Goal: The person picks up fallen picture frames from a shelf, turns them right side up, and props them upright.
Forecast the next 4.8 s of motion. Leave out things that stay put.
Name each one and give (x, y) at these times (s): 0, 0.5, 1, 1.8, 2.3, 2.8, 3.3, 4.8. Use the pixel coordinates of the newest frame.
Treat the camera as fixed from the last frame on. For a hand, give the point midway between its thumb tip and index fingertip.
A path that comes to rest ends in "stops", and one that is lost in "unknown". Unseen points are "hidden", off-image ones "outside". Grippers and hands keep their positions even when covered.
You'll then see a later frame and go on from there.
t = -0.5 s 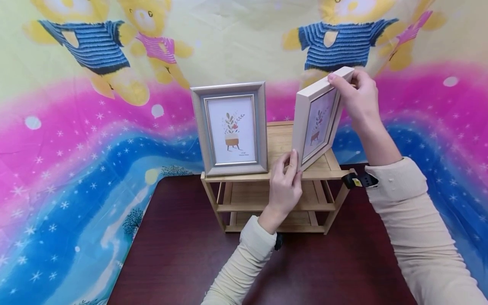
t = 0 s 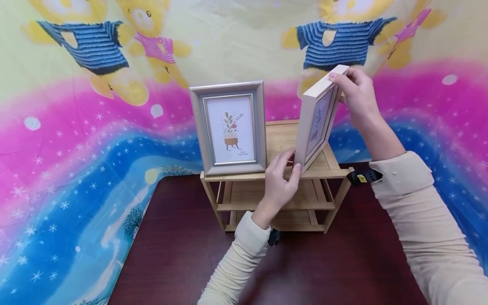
left hand: (301, 156) (305, 152) (307, 153) (307, 153) (308, 153) (313, 154) (313, 156) (296, 144)
right hand: (337, 73) (334, 70) (330, 71) (327, 87) (330, 96) (325, 99) (325, 99) (311, 103)

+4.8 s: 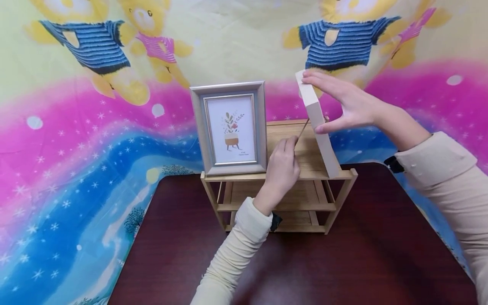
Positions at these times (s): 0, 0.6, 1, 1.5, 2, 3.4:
left hand: (297, 145) (313, 152) (313, 149) (311, 148) (308, 146) (296, 152)
right hand: (313, 103) (310, 105) (311, 94) (320, 78) (329, 87) (354, 95)

